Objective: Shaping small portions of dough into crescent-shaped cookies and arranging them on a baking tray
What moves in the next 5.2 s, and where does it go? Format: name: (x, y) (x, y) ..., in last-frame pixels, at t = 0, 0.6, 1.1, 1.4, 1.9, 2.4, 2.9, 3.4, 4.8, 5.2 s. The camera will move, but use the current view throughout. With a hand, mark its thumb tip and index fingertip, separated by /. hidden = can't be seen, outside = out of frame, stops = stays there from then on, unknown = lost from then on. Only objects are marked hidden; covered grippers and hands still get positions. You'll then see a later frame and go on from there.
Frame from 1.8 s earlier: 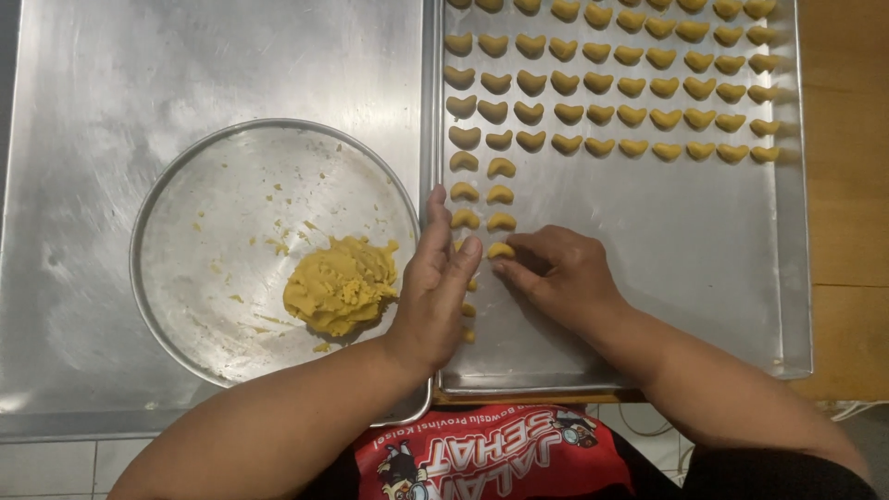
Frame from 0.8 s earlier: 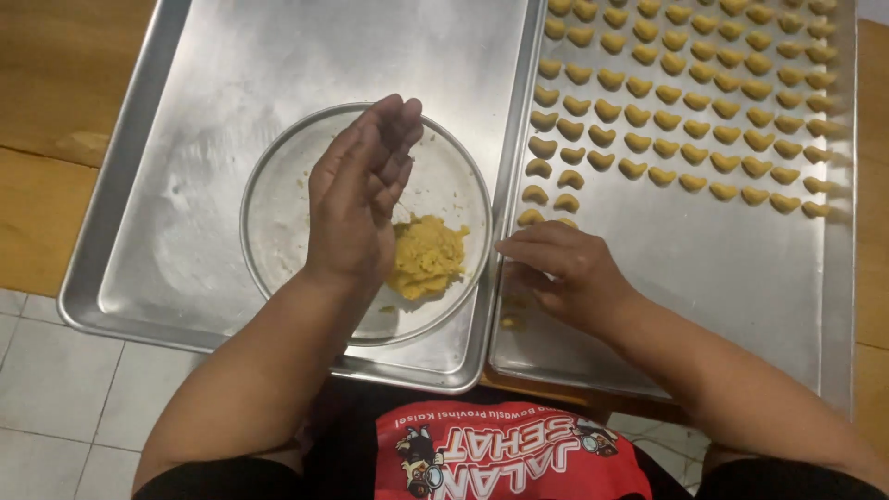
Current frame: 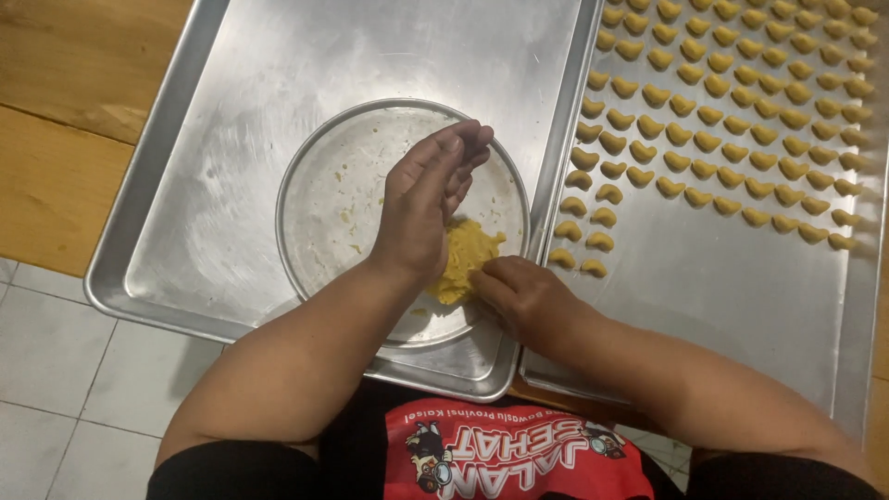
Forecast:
yellow crescent dough cookie: hidden (499, 224) (496, 247) hidden hidden hidden hidden (634, 299) (627, 294) (608, 282)
left hand: (452, 145)/(477, 125) (477, 171)/(531, 169) (483, 170)/(556, 181) (498, 167)/(604, 216) (595, 205)/(679, 220) (582, 203)/(676, 234) (618, 218)/(689, 219) (622, 234)/(701, 207) (606, 233)/(652, 208) (608, 224)/(715, 219)
right hand: (475, 289)/(473, 280) (529, 237)/(515, 207) (538, 276)/(512, 259) (531, 299)/(537, 170) (595, 365)/(682, 230) (562, 379)/(637, 263) (570, 373)/(645, 264) (596, 342)/(700, 229) (638, 302)/(745, 203) (600, 331)/(697, 221)

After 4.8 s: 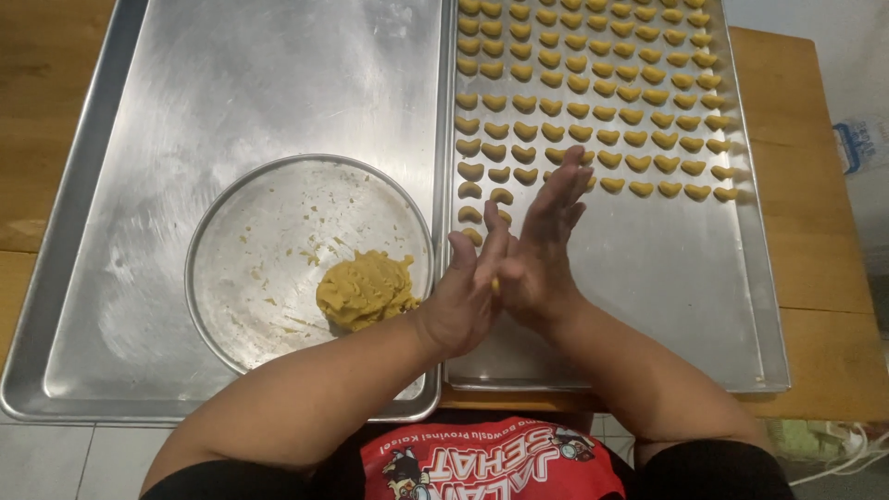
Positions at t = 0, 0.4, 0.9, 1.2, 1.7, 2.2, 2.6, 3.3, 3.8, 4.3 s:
yellow crescent dough cookie: (496, 285) (486, 278) (476, 270) (483, 267) (491, 274) (512, 288) (502, 289) stops
left hand: (445, 234)/(508, 203) (439, 227)/(543, 200) (407, 208)/(508, 200) (414, 205)/(480, 182) (466, 230)/(463, 193) (411, 202)/(420, 160) (452, 210)/(441, 184) (460, 214)/(446, 190) (379, 179)/(406, 153) (280, 141)/(331, 128)
right hand: (495, 290)/(555, 182) (473, 324)/(519, 206) (484, 276)/(497, 246) (481, 279)/(478, 255) (483, 278)/(483, 261) (511, 291)/(517, 275) (503, 291)/(507, 278) (502, 294)/(505, 275) (505, 279)/(494, 270) (353, 313)/(328, 292)

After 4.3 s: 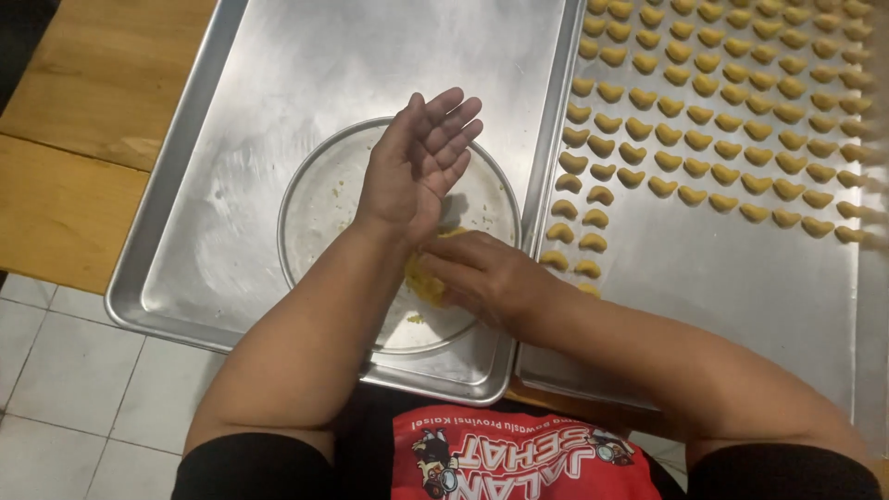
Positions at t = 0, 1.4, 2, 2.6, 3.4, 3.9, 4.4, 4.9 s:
yellow crescent dough cookie: hidden hidden (497, 225) (456, 207) hidden hidden hidden hidden
left hand: (417, 99)/(460, 93) (497, 169)/(548, 182) (484, 154)/(509, 150) (402, 137)/(492, 122) (587, 203)/(713, 237) (553, 206)/(650, 222) (563, 205)/(654, 212) (561, 202)/(675, 220)
right hand: (440, 287)/(424, 263) (496, 243)/(483, 237) (507, 227)/(526, 205) (546, 234)/(555, 217) (597, 368)/(665, 225) (549, 387)/(595, 257) (556, 383)/(610, 263) (571, 361)/(631, 242)

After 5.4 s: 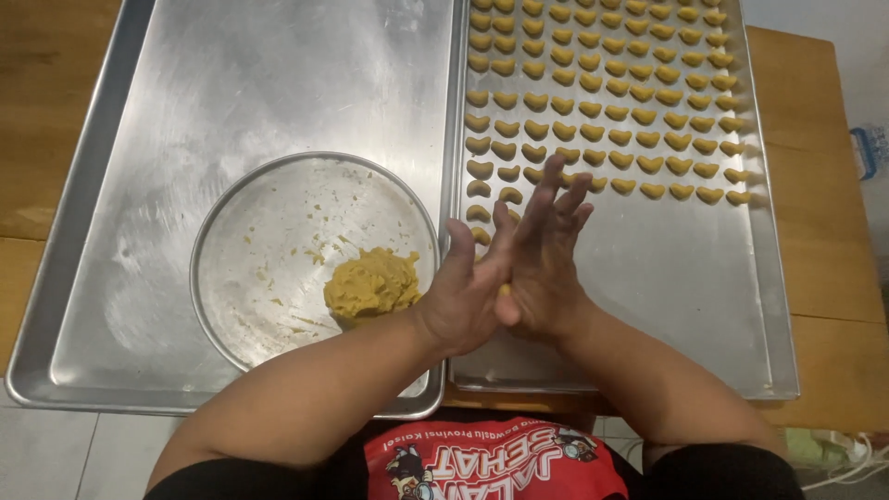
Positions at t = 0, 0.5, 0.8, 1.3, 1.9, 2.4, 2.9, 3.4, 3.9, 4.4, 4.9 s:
yellow crescent dough cookie: (506, 290) (507, 293) (503, 293) (498, 293) (504, 282) (484, 270) (499, 274) (518, 306) (508, 313) (508, 314) hidden
left hand: (453, 221)/(544, 206) (456, 224)/(548, 195) (453, 224)/(538, 192) (445, 231)/(519, 192) (431, 220)/(543, 211) (399, 206)/(506, 187) (471, 242)/(469, 188) (374, 198)/(386, 137) (355, 180)/(365, 129) (343, 177)/(355, 126) (267, 152)/(321, 127)
right hand: (490, 340)/(523, 209) (500, 321)/(555, 192) (459, 357)/(481, 241) (490, 327)/(550, 204) (514, 289)/(585, 169) (483, 289)/(486, 253) (493, 284)/(492, 264) (516, 315)/(519, 300) (511, 325)/(514, 312) (518, 331)/(519, 309) (418, 308)/(401, 282)

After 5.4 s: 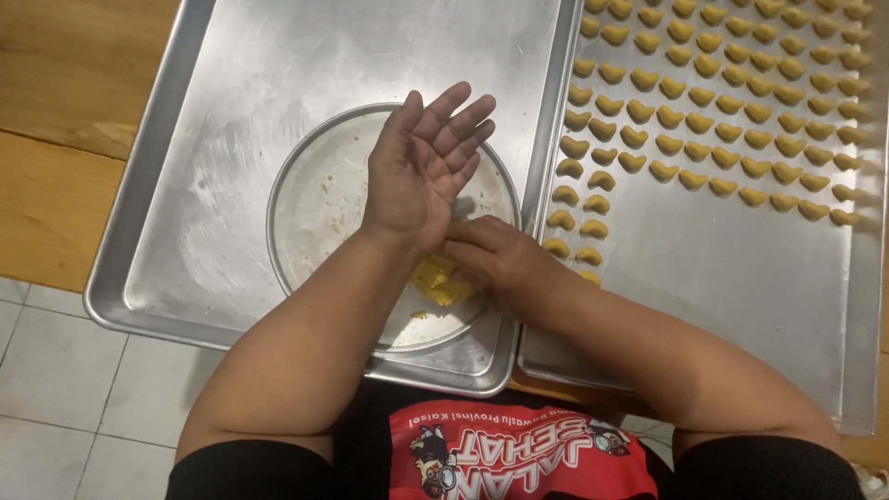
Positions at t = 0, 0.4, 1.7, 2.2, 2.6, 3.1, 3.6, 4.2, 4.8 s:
left hand: (414, 98)/(467, 88) (431, 110)/(480, 100) (498, 170)/(595, 180) (608, 283)/(712, 179) (587, 190)/(679, 218) (566, 202)/(661, 236) (568, 245)/(659, 191) (572, 192)/(667, 224) (580, 199)/(680, 229)
right hand: (453, 269)/(434, 245) (479, 281)/(476, 272) (569, 298)/(566, 154) (578, 362)/(633, 227) (580, 326)/(655, 189) (566, 372)/(630, 240) (566, 356)/(627, 228) (561, 364)/(633, 240) (575, 302)/(646, 194)

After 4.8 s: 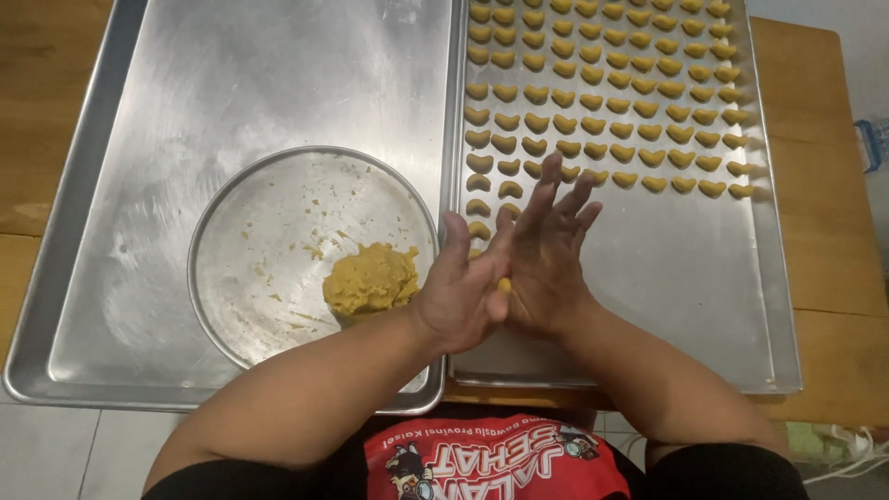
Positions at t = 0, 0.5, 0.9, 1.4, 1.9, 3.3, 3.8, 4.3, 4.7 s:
yellow crescent dough cookie: (504, 285) (494, 283) hidden hidden hidden (488, 284) (494, 292) (511, 307) (513, 328)
left hand: (444, 211)/(548, 223) (434, 216)/(537, 220) (434, 210)/(526, 204) (447, 221)/(538, 208) (444, 235)/(520, 198) (435, 211)/(538, 216) (436, 218)/(503, 193) (490, 267)/(487, 211) (407, 221)/(428, 161)
right hand: (471, 307)/(509, 197) (476, 326)/(509, 192) (467, 351)/(492, 208) (462, 381)/(498, 248) (462, 376)/(499, 257) (523, 258)/(578, 171) (491, 303)/(492, 276) (498, 312)/(499, 291) (511, 338)/(517, 319)

